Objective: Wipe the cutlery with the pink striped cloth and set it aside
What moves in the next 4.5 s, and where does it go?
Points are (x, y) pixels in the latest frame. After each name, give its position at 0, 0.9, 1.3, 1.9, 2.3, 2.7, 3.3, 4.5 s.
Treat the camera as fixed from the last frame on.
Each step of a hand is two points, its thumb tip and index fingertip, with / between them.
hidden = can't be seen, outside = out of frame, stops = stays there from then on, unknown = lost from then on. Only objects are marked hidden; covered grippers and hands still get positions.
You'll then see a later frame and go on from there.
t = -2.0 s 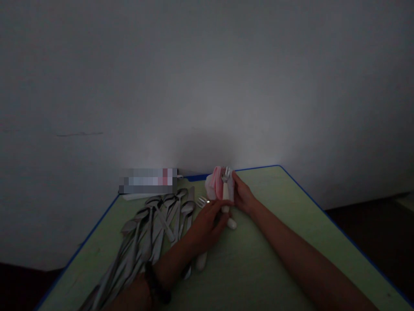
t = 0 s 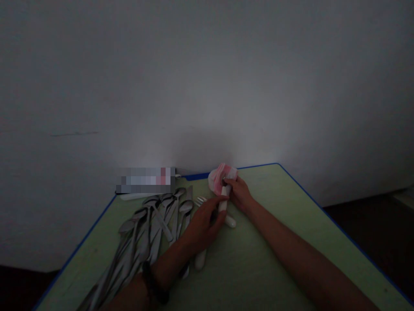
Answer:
white-handled fork: (225, 192) (226, 194) (226, 193) (226, 193) (226, 194) (226, 194) (225, 194) (219, 199)

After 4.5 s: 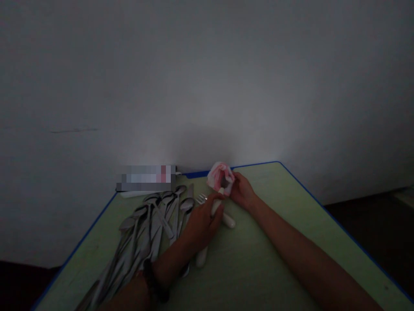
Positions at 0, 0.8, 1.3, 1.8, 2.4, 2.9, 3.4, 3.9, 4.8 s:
left hand: (222, 208)/(223, 200) (222, 207)/(224, 200) (219, 204)/(220, 187) (217, 203)/(216, 185) (223, 208)/(224, 188) stops
right hand: (230, 173)/(226, 172) (230, 174)/(226, 172) (231, 171)/(225, 169) (237, 169)/(229, 166) (232, 170)/(226, 169) (229, 169)/(224, 170) stops

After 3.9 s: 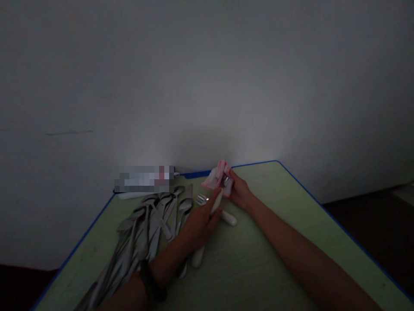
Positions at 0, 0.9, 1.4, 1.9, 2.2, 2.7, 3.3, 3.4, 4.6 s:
white-handled fork: (219, 197) (220, 197) (217, 190) (214, 190) (218, 197) (221, 198) (213, 185) (216, 187) (219, 190)
left hand: (221, 208)/(220, 189) (221, 209)/(219, 188) (218, 203)/(215, 185) (218, 202)/(213, 184) (220, 208)/(219, 188) (224, 210)/(222, 189) (215, 199)/(212, 184) (217, 201)/(214, 185) (220, 206)/(217, 187)
right hand: (227, 169)/(222, 170) (227, 169)/(222, 170) (231, 168)/(222, 168) (230, 168)/(224, 167) (220, 178)/(220, 175) (226, 169)/(222, 178) (232, 169)/(226, 169) (230, 170)/(225, 169) (222, 176)/(220, 175)

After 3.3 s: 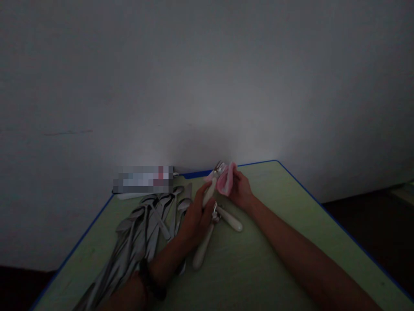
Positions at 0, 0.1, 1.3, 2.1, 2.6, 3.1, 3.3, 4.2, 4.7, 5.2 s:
pink striped cloth: (224, 179) (221, 178) (216, 175) stops
left hand: (214, 199)/(211, 184) (216, 201)/(213, 185) (219, 206)/(216, 187) stops
right hand: (231, 169)/(225, 169) (229, 170)/(223, 169) (221, 176)/(219, 175) (221, 175)/(220, 175) (221, 175)/(219, 174) (221, 175)/(219, 174) (221, 175)/(219, 175) (219, 182)/(218, 178) stops

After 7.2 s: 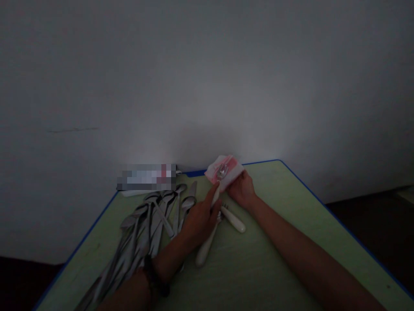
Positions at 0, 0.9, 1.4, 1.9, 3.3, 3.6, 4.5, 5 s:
pink striped cloth: (224, 170) (219, 177) (223, 171) (220, 174) (219, 176) (217, 179) (224, 174) (227, 173)
left hand: (220, 202)/(217, 184) (226, 210)/(231, 209) (224, 207)/(228, 206) (227, 214)/(230, 214) (229, 215)/(231, 216) (232, 216)/(233, 218) (224, 222)/(225, 210) (220, 213)/(227, 211)
right hand: (239, 166)/(229, 165) (225, 171)/(221, 179) (236, 168)/(231, 167) (224, 171)/(221, 171) (224, 172)/(219, 178) (223, 171)/(219, 181) (230, 167)/(226, 169) (231, 166)/(229, 167)

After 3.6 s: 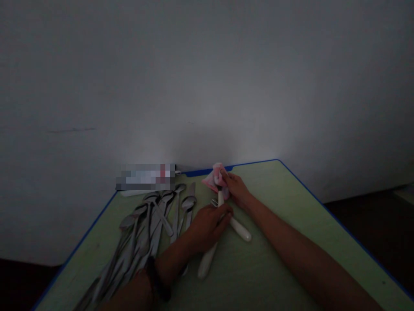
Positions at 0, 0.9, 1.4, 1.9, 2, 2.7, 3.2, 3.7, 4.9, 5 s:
pink striped cloth: (216, 179) (223, 174) (226, 173) (220, 156) (216, 147) (219, 134) (211, 129) (210, 133) (205, 123) (204, 124)
white-handled fork: (221, 195) (217, 191) (221, 191) (211, 168) (204, 162) (190, 150) (190, 153) (185, 149) (192, 154) (191, 157)
white-handled fork: (233, 223) (233, 223) (224, 211) (203, 213) stops
left hand: (231, 216)/(232, 218) (223, 221)/(224, 209) (219, 213)/(226, 210) (209, 177)/(209, 195) (201, 170)/(203, 188) (190, 165)/(192, 152) (188, 163)/(194, 152) (184, 159)/(187, 152) (190, 167)/(199, 164) (190, 170)/(199, 163)
right hand: (222, 172)/(218, 181) (229, 167)/(225, 169) (230, 166)/(228, 167) (228, 149)/(222, 153) (226, 139)/(219, 144) (233, 131)/(228, 126) (235, 120)/(219, 120) (224, 129)/(214, 126) (215, 127)/(213, 120) (210, 131)/(210, 120)

